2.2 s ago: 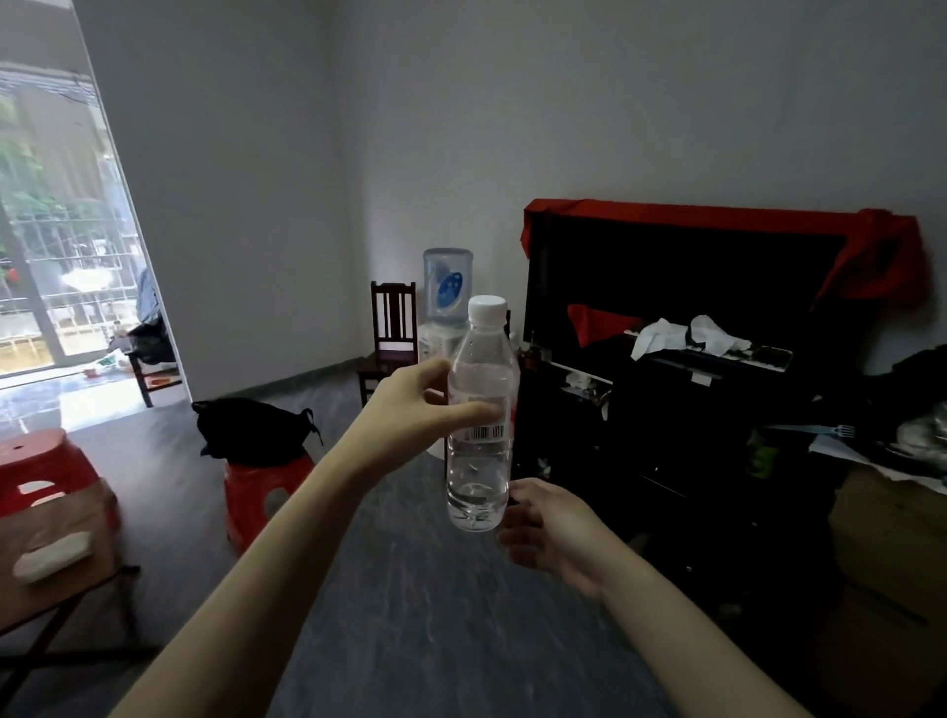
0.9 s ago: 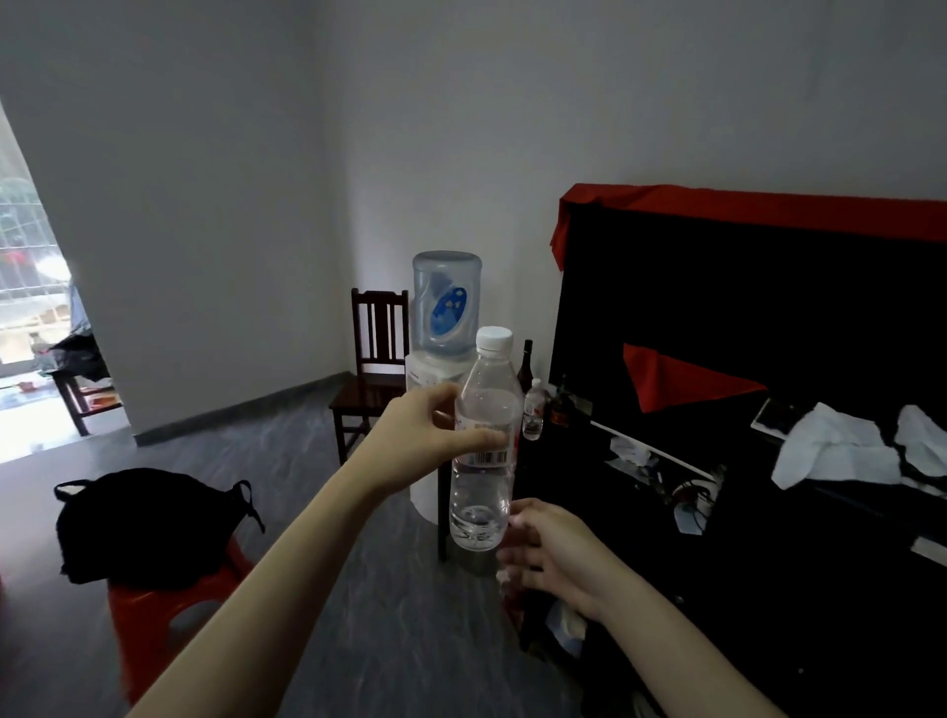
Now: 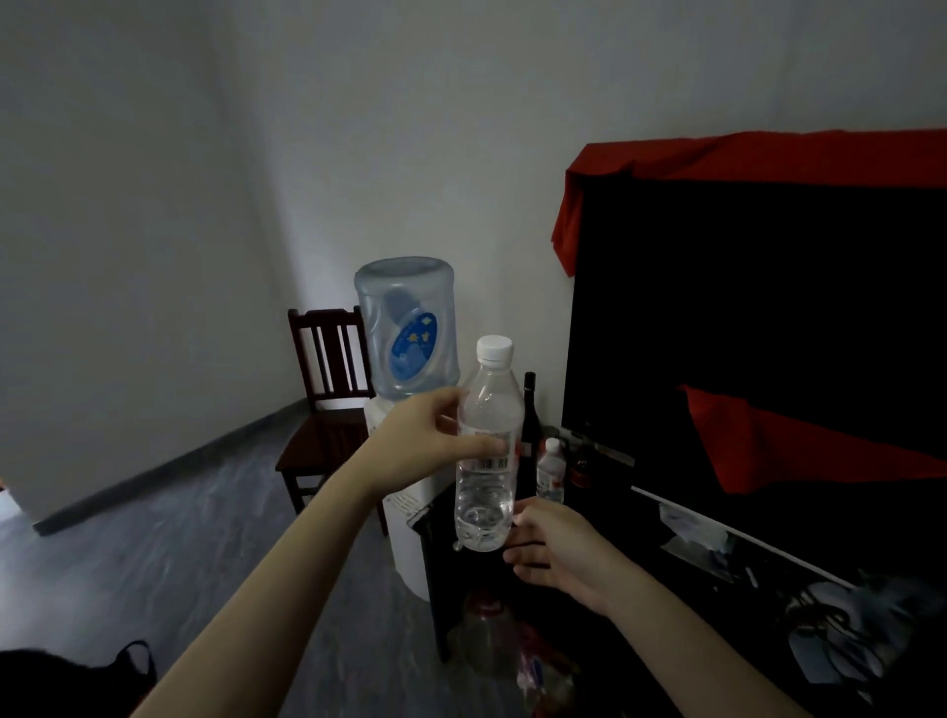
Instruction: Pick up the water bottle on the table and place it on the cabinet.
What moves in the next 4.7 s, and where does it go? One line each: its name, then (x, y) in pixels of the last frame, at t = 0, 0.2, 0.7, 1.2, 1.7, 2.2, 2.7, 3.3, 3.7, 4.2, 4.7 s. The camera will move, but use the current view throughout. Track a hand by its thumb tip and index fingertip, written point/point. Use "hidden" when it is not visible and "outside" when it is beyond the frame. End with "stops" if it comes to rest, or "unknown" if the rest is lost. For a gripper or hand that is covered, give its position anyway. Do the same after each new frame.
clear water bottle with white cap: (488, 446) (484, 398) (455, 367) (458, 407) (478, 458) (481, 467) (481, 471) (462, 447) stops
left hand: (499, 445)/(494, 407) (494, 403)/(488, 371) (459, 374)/(460, 353) (456, 411)/(466, 393) (473, 462)/(485, 444) (476, 472)/(489, 452) (476, 476)/(488, 458) (455, 422)/(460, 415) (490, 357)/(499, 336) (479, 378)/(496, 352) (522, 484)/(565, 441)
right hand: (517, 522)/(502, 514) (506, 468)/(493, 461) (474, 418)/(465, 416) (473, 441)/(468, 442) (485, 488)/(480, 486) (487, 493)/(479, 491) (488, 494)/(482, 495) (504, 425)/(499, 429) (535, 342)/(545, 339) (545, 379)/(579, 358) (585, 558)/(664, 550)

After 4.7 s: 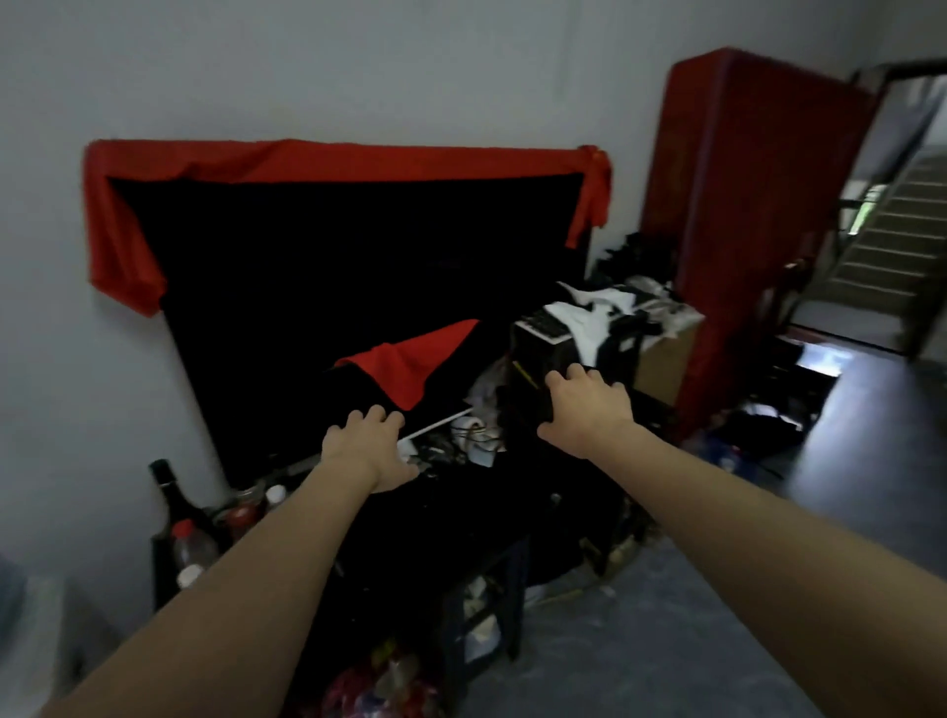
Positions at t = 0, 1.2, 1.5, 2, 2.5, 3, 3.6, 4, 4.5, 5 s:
left hand: (419, 466)/(399, 417) outside outside outside outside outside outside outside outside outside
right hand: (537, 424)/(551, 383) outside unknown

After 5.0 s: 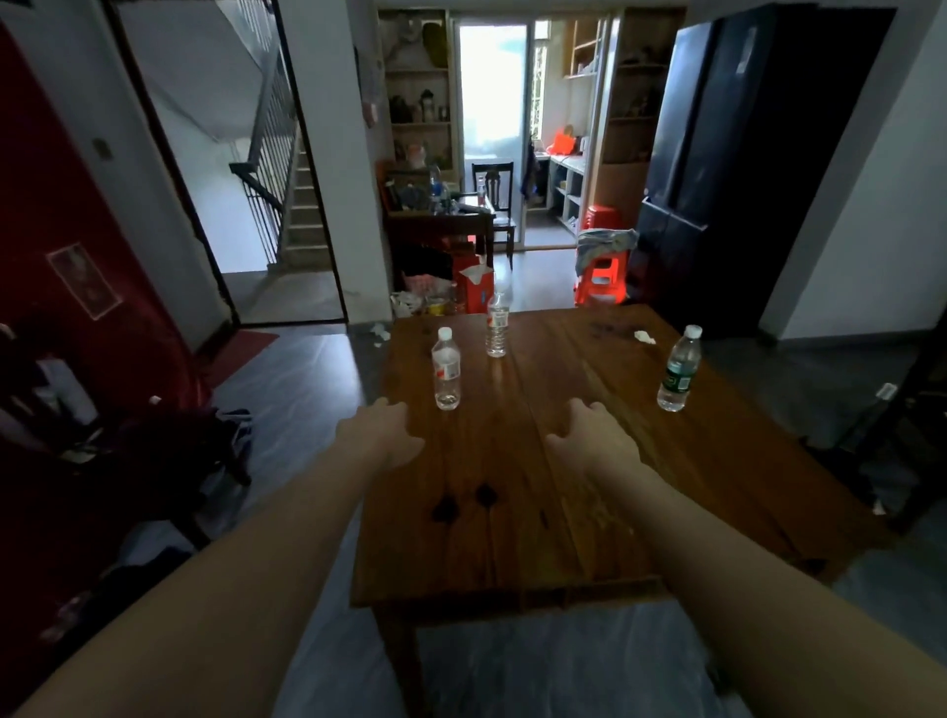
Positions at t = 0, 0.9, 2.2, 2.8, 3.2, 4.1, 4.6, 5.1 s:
clear water bottle with white cap and red-white label: (447, 370) (447, 370) (449, 351) (450, 337) (454, 320) (344, 348) (127, 538) outside
left hand: (419, 440)/(403, 423) (415, 368)/(403, 366) (458, 357)/(447, 338) (457, 330)/(448, 308) (462, 319)/(453, 298) (369, 343)/(341, 323) (179, 517)/(112, 511) outside
right hand: (550, 434)/(573, 406) (482, 350)/(493, 336) (481, 381)/(488, 370) (464, 371)/(465, 364) (465, 356)/(466, 349) (379, 385)/(374, 383) (217, 570)/(210, 567) outside

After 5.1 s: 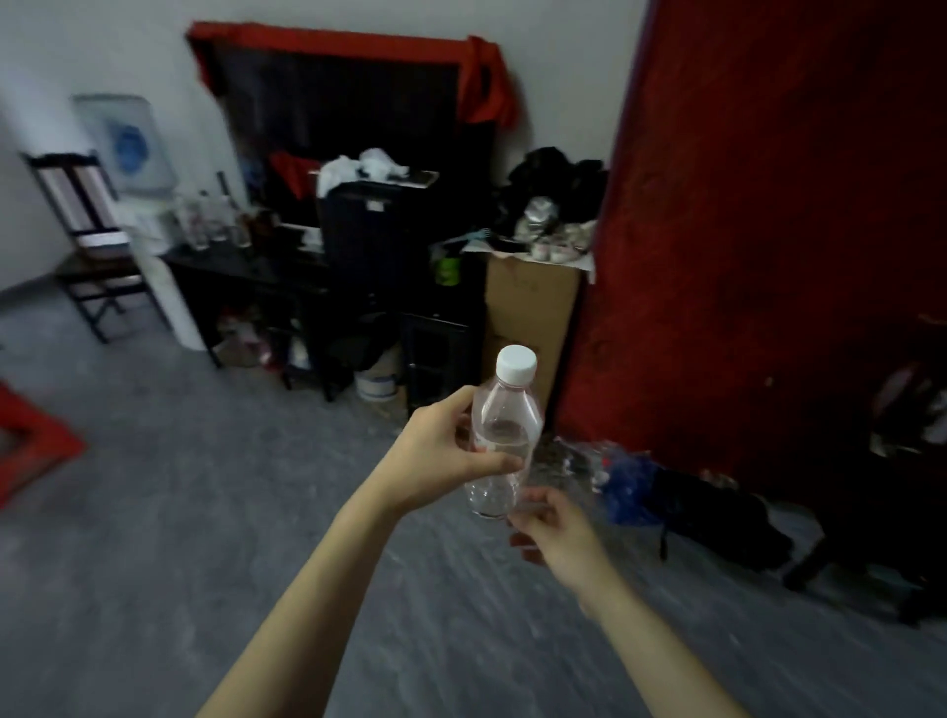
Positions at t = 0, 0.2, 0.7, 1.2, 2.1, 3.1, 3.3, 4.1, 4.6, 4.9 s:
clear water bottle with white cap and red-white label: (503, 434) (416, 433) (255, 494) (229, 481) (14, 379) (50, 239) (48, 234) (50, 188) (129, 171) (152, 176)
left hand: (518, 465)/(507, 420) (429, 460)/(411, 422) (278, 510)/(241, 468) (248, 499)/(209, 452) (7, 375)/outside (45, 225)/(32, 211) (41, 219)/(31, 208) (42, 182)/(37, 173) (121, 165)/(122, 156) (145, 168)/(148, 162)
right hand: (512, 513)/(515, 503) (437, 510)/(440, 500) (305, 573)/(306, 556) (273, 555)/(276, 537) (70, 447)/(72, 437) (91, 288)/(87, 284) (88, 280)/(84, 275) (61, 219)/(67, 220) (138, 197)/(142, 197) (158, 199)/(163, 200)

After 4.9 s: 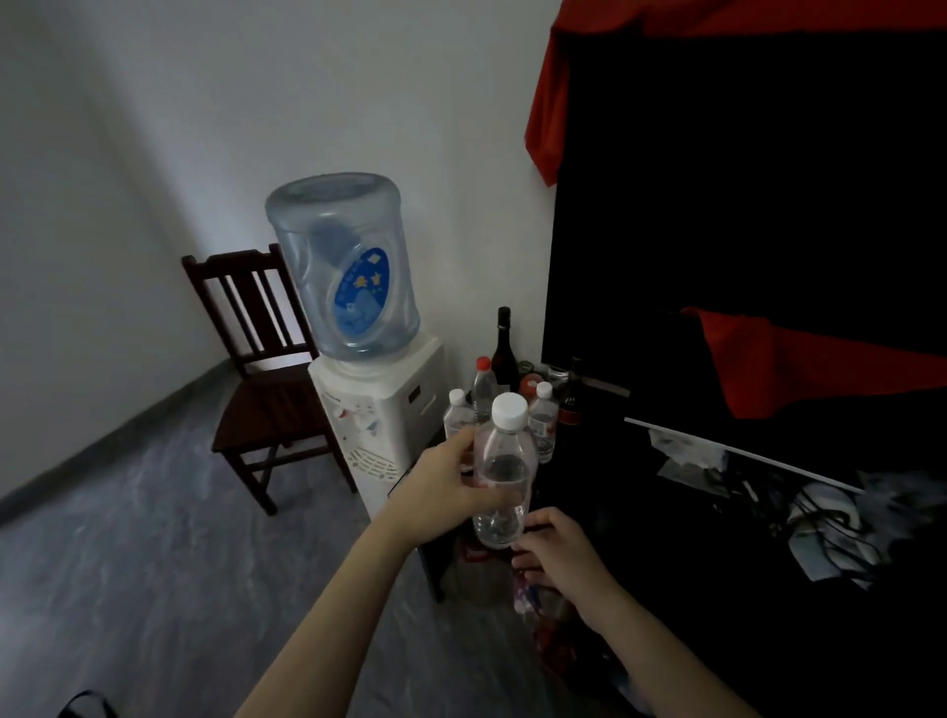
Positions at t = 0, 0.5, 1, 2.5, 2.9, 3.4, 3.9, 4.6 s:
clear water bottle with white cap and red-white label: (503, 472) (503, 395) (517, 429) (526, 463) (524, 462) (524, 462) (524, 462) hidden
left hand: (522, 494)/(508, 447) (498, 400)/(503, 367) (513, 429)/(516, 406) (512, 465)/(526, 432) (498, 435)/(515, 412) (576, 335)/(589, 309) (669, 388)/(702, 349) outside
right hand: (513, 538)/(517, 528) (499, 441)/(504, 439) (514, 465)/(516, 464) (529, 494)/(531, 489) (566, 443)/(573, 440) (635, 347)/(647, 337) (753, 406)/(823, 401) unknown

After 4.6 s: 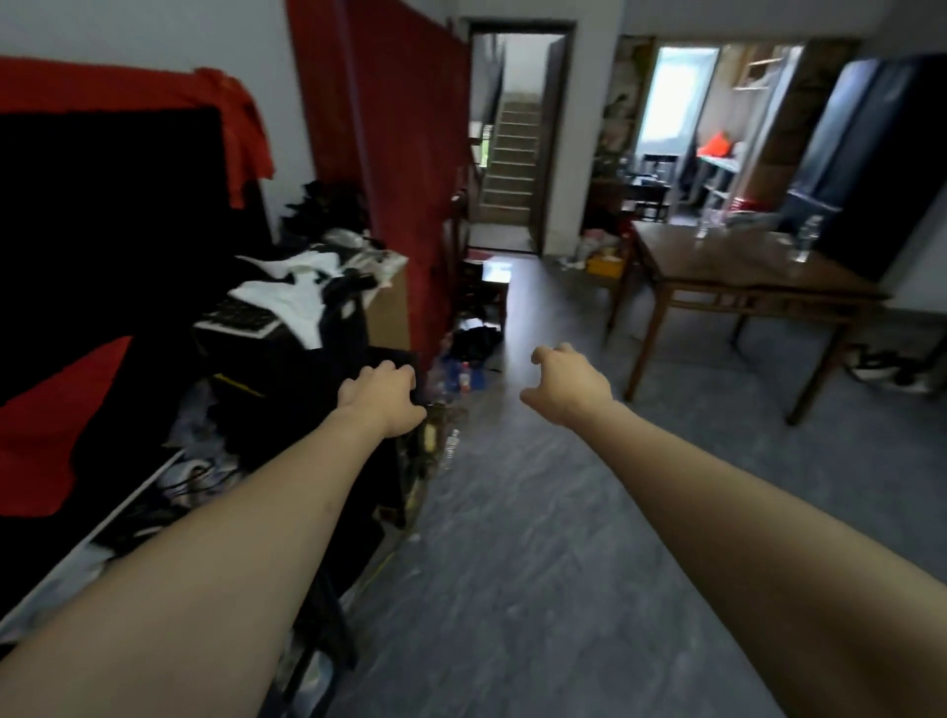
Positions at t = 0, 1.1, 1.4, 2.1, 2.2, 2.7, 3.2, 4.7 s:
left hand: (420, 407)/(410, 386) (801, 424)/(783, 404) (807, 408)/(790, 389) (792, 306)/(791, 285) (790, 305)/(790, 285) (823, 280)/(820, 269) (823, 266)/(819, 258) (804, 220)/(799, 220)
right hand: (520, 386)/(534, 364) (918, 439)/(943, 415) (909, 430)/(929, 409) (865, 316)/(882, 307) (862, 311)/(879, 301) (884, 284)/(898, 277) (870, 270)/(878, 265) (839, 221)/(841, 221)

